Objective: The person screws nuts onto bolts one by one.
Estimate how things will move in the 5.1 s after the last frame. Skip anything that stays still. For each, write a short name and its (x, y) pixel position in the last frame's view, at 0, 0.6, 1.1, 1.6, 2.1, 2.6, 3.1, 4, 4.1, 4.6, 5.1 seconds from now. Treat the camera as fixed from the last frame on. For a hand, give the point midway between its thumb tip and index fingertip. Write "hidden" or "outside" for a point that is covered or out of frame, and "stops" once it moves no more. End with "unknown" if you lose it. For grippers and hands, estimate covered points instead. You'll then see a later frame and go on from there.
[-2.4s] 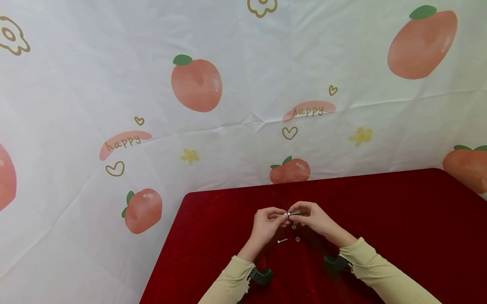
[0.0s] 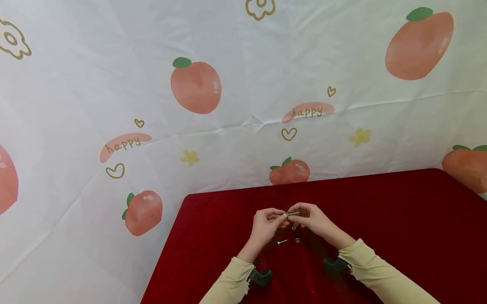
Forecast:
left hand: (285, 216) (285, 217) (286, 217) (284, 215) (281, 213) (280, 212) (279, 213) (271, 217) (271, 219) (275, 227) (276, 230)
right hand: (287, 217) (287, 216) (287, 217) (287, 215) (290, 210) (290, 210) (290, 211) (291, 214) (291, 217) (291, 224) (291, 230)

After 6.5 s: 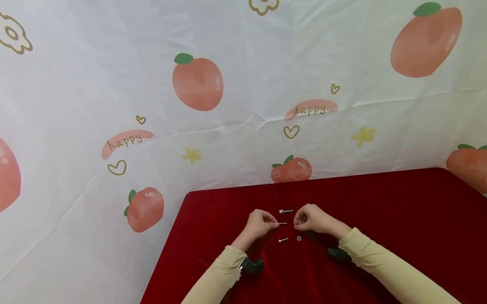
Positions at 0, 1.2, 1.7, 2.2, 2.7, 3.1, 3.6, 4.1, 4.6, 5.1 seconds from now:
medium silver bolt: (282, 223) (289, 210) (289, 210) (289, 209) (290, 211) stops
medium silver hex nut: (295, 224) (295, 209) (294, 209) (293, 207) (295, 210) (294, 211) stops
left hand: (276, 226) (283, 214) stops
right hand: (294, 229) (294, 209) (294, 210) (293, 209) (293, 210) (293, 214) stops

